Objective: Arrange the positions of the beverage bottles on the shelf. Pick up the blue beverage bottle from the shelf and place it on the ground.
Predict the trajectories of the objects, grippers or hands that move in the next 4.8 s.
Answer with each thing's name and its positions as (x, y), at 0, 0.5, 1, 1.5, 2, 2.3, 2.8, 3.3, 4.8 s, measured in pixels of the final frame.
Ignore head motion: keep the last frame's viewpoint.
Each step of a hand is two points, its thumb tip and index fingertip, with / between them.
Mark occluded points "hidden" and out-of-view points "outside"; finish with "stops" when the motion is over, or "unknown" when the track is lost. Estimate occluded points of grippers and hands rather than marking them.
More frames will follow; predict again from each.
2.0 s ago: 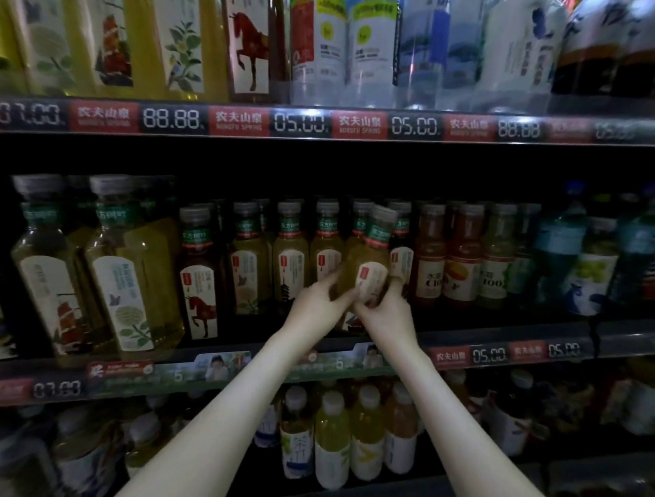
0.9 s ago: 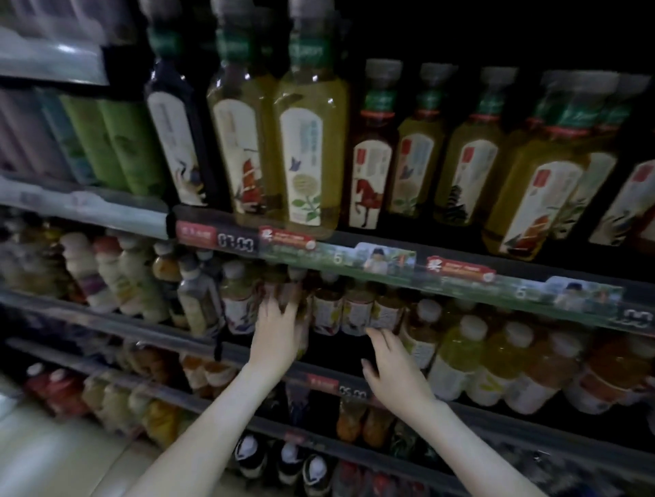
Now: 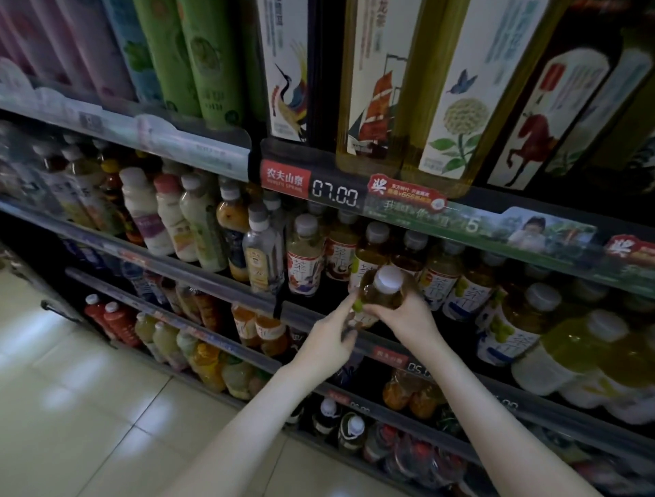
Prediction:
tea bottle with white and yellow-green label: (375, 297) (362, 287) stops
left hand: (355, 331)/(360, 286) (351, 306)/(343, 277) (522, 385)/(524, 347) outside unknown
right hand: (361, 303)/(381, 274) (378, 300)/(387, 275) (561, 387)/(578, 353) outside unknown

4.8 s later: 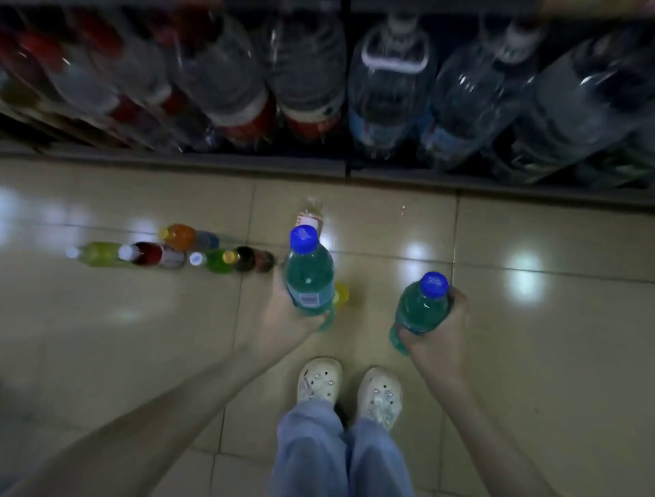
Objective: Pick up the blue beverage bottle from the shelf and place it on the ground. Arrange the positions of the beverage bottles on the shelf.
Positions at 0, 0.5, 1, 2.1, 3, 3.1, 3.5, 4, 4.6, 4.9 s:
blue-green soda bottle with blue cap: (310, 279) (299, 285) (292, 289) hidden hidden hidden hidden hidden hidden hidden
blue-green soda bottle with blue cap: (420, 312) (373, 279) (364, 289) hidden hidden hidden hidden hidden hidden hidden
right hand: (397, 324)/(425, 297) (356, 284)/(380, 268) (361, 307)/(395, 276) unknown

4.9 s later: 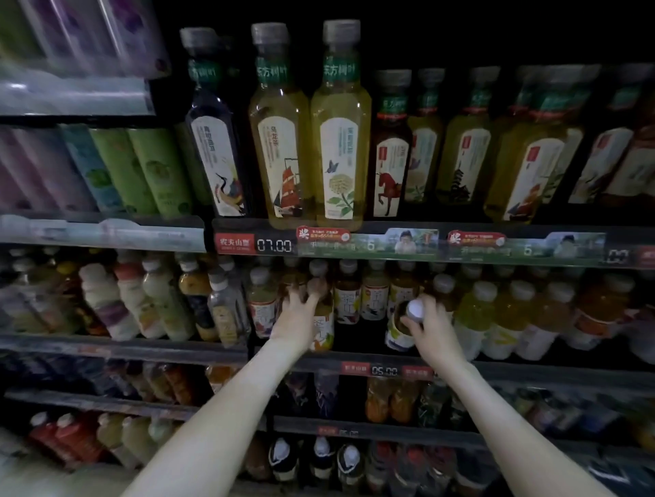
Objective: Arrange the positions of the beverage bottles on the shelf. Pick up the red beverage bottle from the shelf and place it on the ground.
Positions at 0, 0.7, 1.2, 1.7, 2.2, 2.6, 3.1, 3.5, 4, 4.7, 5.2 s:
tea bottle with white and yellow-green label: (319, 316) (322, 313) (320, 311) (415, 348) hidden hidden hidden hidden hidden hidden hidden
tea bottle with green grape label: (405, 325) (394, 311) (404, 309) (495, 339) hidden hidden hidden hidden hidden hidden hidden
left hand: (309, 323)/(316, 279) (321, 316)/(324, 274) (359, 351)/(355, 308) outside outside outside outside outside unknown
right hand: (405, 317)/(416, 298) (399, 311)/(407, 276) (412, 336)/(413, 289) outside outside outside outside outside outside outside outside

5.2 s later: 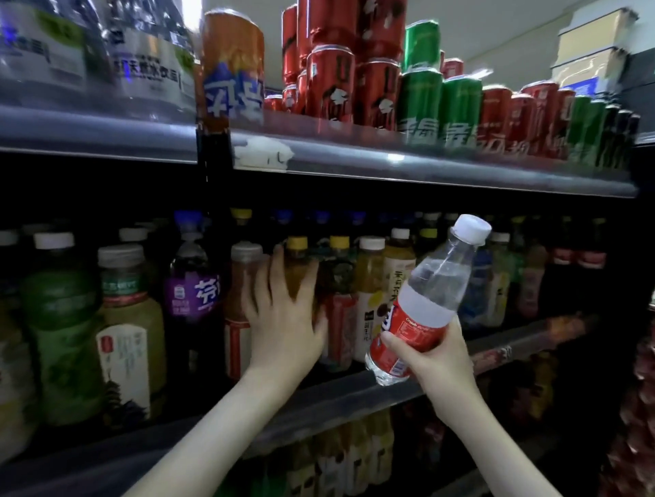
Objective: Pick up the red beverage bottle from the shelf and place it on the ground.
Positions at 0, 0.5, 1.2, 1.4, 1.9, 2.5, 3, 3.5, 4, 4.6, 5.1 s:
clear bottle with red label: (425, 303) (345, 288) (443, 294) (499, 289) (561, 272) (536, 282) (461, 276) (487, 293) (487, 293) hidden hidden
lime-green bottle with white cap: (457, 278) (457, 278) (457, 278) (457, 278) (458, 287) (486, 302) (464, 312) (459, 374) (424, 489) hidden hidden
left hand: (315, 318)/(307, 267) (229, 299)/(211, 250) (398, 307)/(397, 272) (444, 290)/(443, 265) (468, 267)/(461, 221) (520, 300)/(473, 275) (487, 287)/(443, 264) (484, 345)/(437, 320) (444, 472)/(399, 432) unknown
right hand: (378, 340)/(412, 305) (310, 342)/(332, 290) (409, 334)/(434, 290) (467, 317)/(483, 277) (538, 297)/(541, 263) (506, 306)/(518, 273) (442, 295)/(457, 266) (483, 365)/(466, 310) outside/(405, 439) unknown

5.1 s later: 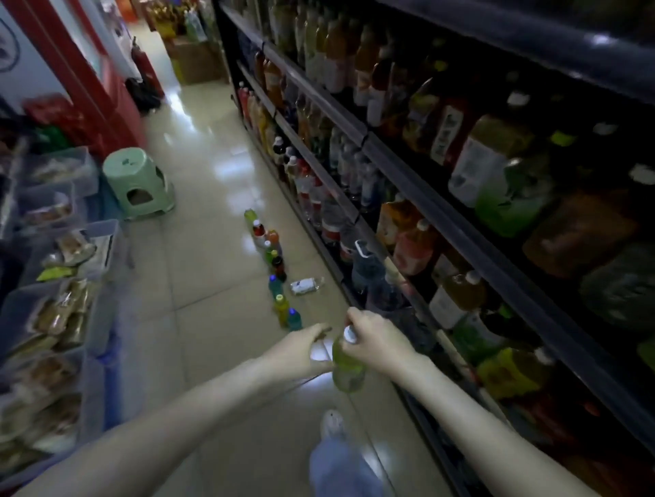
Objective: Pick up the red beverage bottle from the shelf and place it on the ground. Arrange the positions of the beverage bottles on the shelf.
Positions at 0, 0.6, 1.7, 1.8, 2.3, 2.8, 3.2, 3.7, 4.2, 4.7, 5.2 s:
lime-green bottle with white cap: (349, 361) (307, 330) hidden hidden hidden hidden hidden hidden hidden hidden hidden
left hand: (343, 369)/(331, 328) (286, 329)/(286, 320) (395, 61)/(410, 45) (442, 9)/outside outside outside outside outside outside outside outside
right hand: (346, 338)/(353, 332) (309, 330)/(313, 330) (404, 47)/(414, 33) (455, 5)/outside outside outside outside outside outside outside outside

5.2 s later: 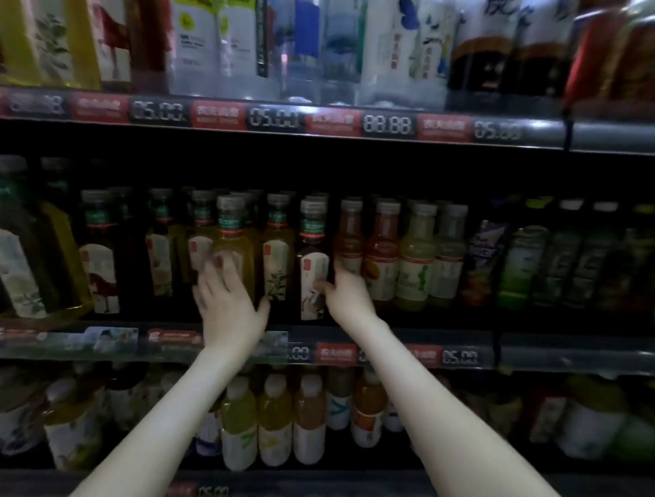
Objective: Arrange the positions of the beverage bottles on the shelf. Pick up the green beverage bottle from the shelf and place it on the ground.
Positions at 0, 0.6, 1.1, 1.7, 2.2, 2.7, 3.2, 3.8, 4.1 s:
left hand: (267, 296)/(219, 249) (589, 335)/(561, 287) outside outside outside outside outside outside outside
right hand: (317, 278)/(326, 256) (631, 311)/(634, 267) outside outside outside outside outside outside outside

